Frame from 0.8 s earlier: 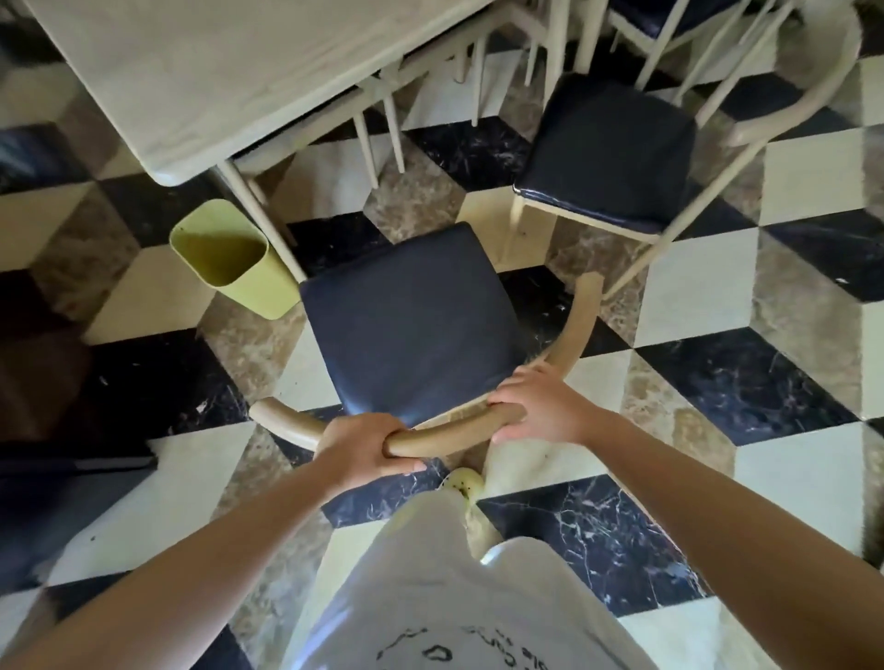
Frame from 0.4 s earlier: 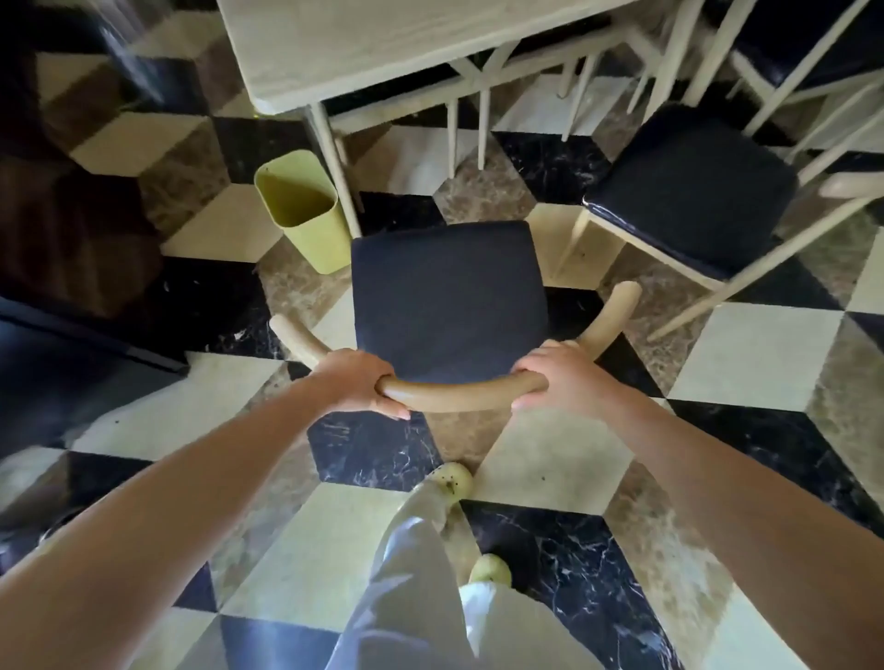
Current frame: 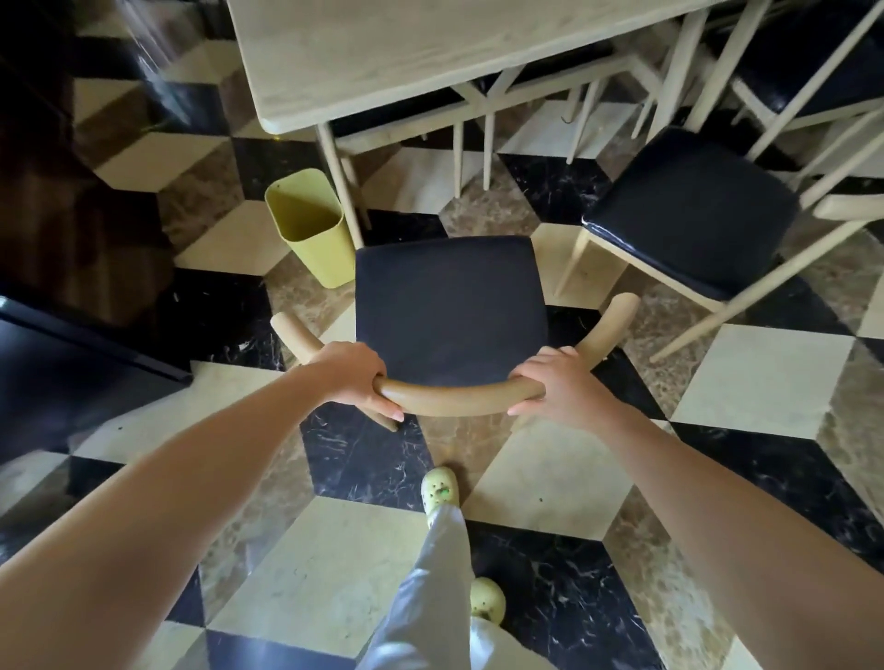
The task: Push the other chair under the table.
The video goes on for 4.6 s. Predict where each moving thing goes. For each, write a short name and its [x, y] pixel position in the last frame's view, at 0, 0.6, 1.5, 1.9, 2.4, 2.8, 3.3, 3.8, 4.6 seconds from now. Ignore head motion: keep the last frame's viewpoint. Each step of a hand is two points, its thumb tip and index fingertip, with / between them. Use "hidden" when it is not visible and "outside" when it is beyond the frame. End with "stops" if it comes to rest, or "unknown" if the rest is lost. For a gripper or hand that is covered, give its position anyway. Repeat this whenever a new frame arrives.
wooden chair with black seat: [452, 325] [456, 268] [448, 218] [440, 205] [433, 193] [431, 194] [431, 191] [430, 190] [423, 190]
left hand: [405, 415]/[368, 395] [420, 298]/[384, 285] [435, 221]/[406, 220] [429, 199]/[404, 199] [424, 177]/[395, 179] [424, 175]/[396, 178] [431, 167]/[407, 165] [430, 165]/[406, 158] [449, 233]/[434, 202]
right hand: [506, 407]/[510, 379] [511, 305]/[518, 287] [510, 200]/[509, 187] [503, 171]/[500, 162] [494, 145]/[488, 136] [493, 146]/[488, 135] [499, 147]/[495, 135] [500, 147]/[508, 127] [510, 251]/[527, 218]

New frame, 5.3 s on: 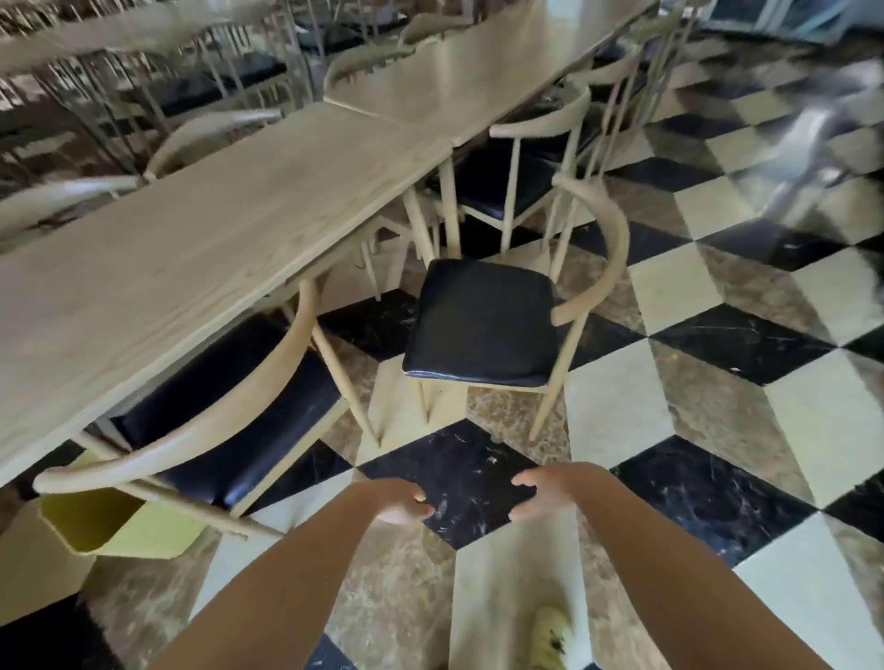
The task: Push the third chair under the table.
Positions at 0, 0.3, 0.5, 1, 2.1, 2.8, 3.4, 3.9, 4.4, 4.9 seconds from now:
wooden chair with black seat: [495, 322] [495, 322] [495, 322] [495, 322] [489, 317] [450, 302] [395, 291] [381, 290] [380, 288] [378, 297]
left hand: [431, 502]/[421, 491] [533, 433]/[514, 433] [577, 382]/[555, 381] [603, 288]/[583, 294] [621, 269]/[597, 292] [558, 248]/[528, 262] [456, 244]/[427, 254] [420, 246]/[396, 253] [419, 248]/[396, 256] [412, 268]/[390, 277]
right hand: [506, 514]/[512, 472] [600, 467]/[601, 442] [663, 417]/[657, 398] [683, 316]/[671, 308] [627, 242]/[618, 237] [575, 229]/[560, 225] [484, 226]/[474, 219] [453, 225]/[443, 217] [452, 227]/[441, 219] [443, 239]/[434, 231]

